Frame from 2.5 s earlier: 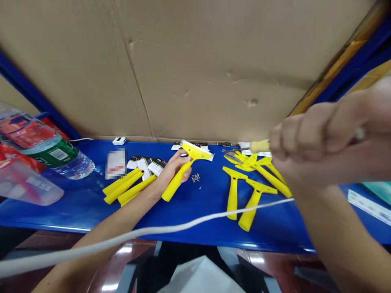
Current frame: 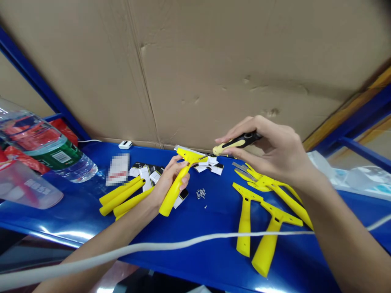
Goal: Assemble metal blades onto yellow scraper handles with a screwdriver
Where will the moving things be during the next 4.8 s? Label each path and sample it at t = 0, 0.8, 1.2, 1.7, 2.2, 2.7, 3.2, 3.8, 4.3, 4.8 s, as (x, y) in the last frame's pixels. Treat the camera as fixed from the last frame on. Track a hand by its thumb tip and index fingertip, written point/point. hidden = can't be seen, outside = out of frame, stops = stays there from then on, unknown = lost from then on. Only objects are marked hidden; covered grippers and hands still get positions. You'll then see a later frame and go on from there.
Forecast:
black and cream screwdriver: (231, 146) (231, 152) (231, 157) (233, 162) (234, 159) (234, 160) (232, 162) (228, 158) (225, 155) (226, 153)
left hand: (188, 163)/(184, 158) (190, 164)/(183, 160) (190, 164)/(183, 160) (192, 165)/(183, 160) (190, 165)/(183, 160) (190, 165)/(183, 159) (194, 167)/(187, 162) (190, 164)/(182, 159) (186, 160)/(177, 155) (185, 160)/(175, 153)
right hand: (226, 150)/(227, 144) (222, 151)/(230, 152) (226, 159)/(220, 160) (235, 166)/(217, 171) (230, 164)/(222, 161) (228, 165)/(221, 164) (223, 164)/(221, 165) (220, 161)/(226, 157) (220, 161)/(224, 154) (221, 160)/(228, 155)

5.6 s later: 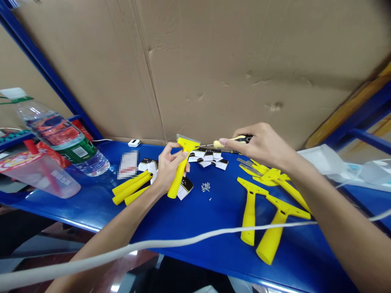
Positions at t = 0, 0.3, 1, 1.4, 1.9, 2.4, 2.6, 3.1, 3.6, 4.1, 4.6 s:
black and cream screwdriver: (228, 142) (228, 143) (233, 147) (233, 149) (231, 152) (229, 149) (226, 149) (232, 152) (228, 150) (225, 149) (230, 145)
left hand: (190, 152)/(181, 148) (187, 150)/(180, 147) (191, 153)/(183, 149) (193, 154)/(184, 149) (190, 152)/(182, 148) (191, 153)/(183, 149) (190, 152)/(183, 148) (194, 154)/(189, 150) (191, 152)/(184, 148) stops
right hand: (220, 140)/(232, 151) (221, 142)/(231, 149) (225, 146)/(225, 149) (224, 150)/(228, 150) (221, 152)/(225, 152) (224, 148)/(225, 153) (228, 149)/(223, 153) (225, 151)/(226, 151) (222, 152)/(224, 150) (223, 150)/(216, 152) (221, 150)/(227, 148)

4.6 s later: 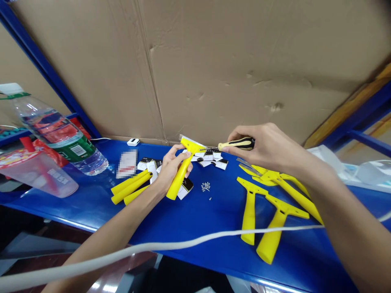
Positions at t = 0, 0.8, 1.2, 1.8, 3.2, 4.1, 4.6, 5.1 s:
right hand: (222, 149)/(228, 148) (226, 148)/(220, 149) (221, 144)/(222, 147) (227, 148)/(230, 143) (230, 147)/(227, 146) (234, 147)/(222, 147) (230, 147)/(219, 146) (225, 147)/(233, 140)

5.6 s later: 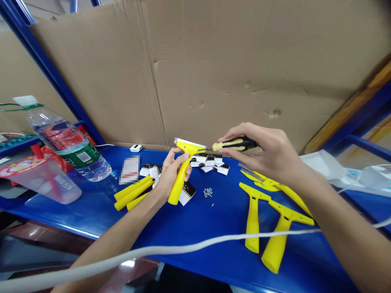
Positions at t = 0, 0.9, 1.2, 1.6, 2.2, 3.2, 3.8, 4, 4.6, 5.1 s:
yellow scraper with metal blade: (183, 173) (185, 175) (184, 174) (187, 177) (187, 177) (191, 181) (185, 171) (184, 171) (187, 174) (195, 184)
black and cream screwdriver: (229, 145) (230, 143) (230, 144) (232, 147) (235, 143) (230, 150) (238, 153) (223, 174) (219, 177) (252, 151)
small silver screw: (213, 205) (213, 205) (213, 205) (213, 205) (213, 205) (213, 205) (213, 205) (213, 205) (212, 204) (222, 180)
left hand: (191, 153)/(183, 152) (194, 157)/(187, 155) (194, 157)/(187, 155) (197, 159)/(188, 157) (198, 158)/(189, 156) (203, 166)/(196, 161) (195, 157)/(189, 153) (194, 156)/(187, 152) (197, 159)/(192, 155) (209, 169)/(205, 167)
right hand: (226, 148)/(223, 142) (224, 150)/(222, 138) (224, 151)/(221, 142) (222, 152)/(228, 145) (226, 151)/(233, 142) (225, 159)/(221, 147) (228, 167)/(230, 152) (220, 183)/(217, 174) (216, 185)/(213, 178) (245, 163)/(247, 148)

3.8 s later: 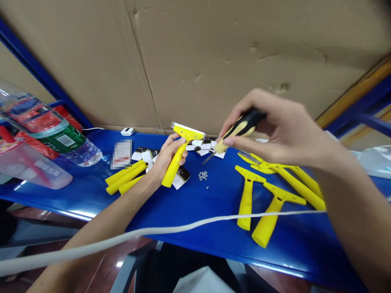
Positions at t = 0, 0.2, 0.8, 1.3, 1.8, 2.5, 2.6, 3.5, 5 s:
yellow scraper with metal blade: (178, 155) (177, 155) (180, 158) (188, 168) (196, 179) (196, 179) (195, 179) (196, 179) (193, 177)
black and cream screwdriver: (235, 133) (218, 157) (214, 161) (252, 129) (248, 127) (242, 132) (241, 132) (243, 131) (227, 140)
small silver screw: (207, 187) (207, 187) (205, 188) (216, 164) (215, 157) (213, 162) (212, 162) (212, 161) (205, 154)
left hand: (188, 139)/(182, 136) (186, 139)/(180, 134) (190, 142)/(185, 137) (203, 152)/(199, 151) (212, 168)/(212, 167) (212, 168)/(210, 166) (212, 168)/(210, 166) (212, 167)/(209, 166) (208, 161)/(203, 158)
right hand: (223, 149)/(226, 131) (214, 166)/(211, 157) (210, 169)/(207, 161) (243, 143)/(246, 126) (241, 142)/(243, 123) (233, 145)/(235, 130) (232, 145)/(235, 130) (234, 144)/(238, 128) (223, 148)/(216, 143)

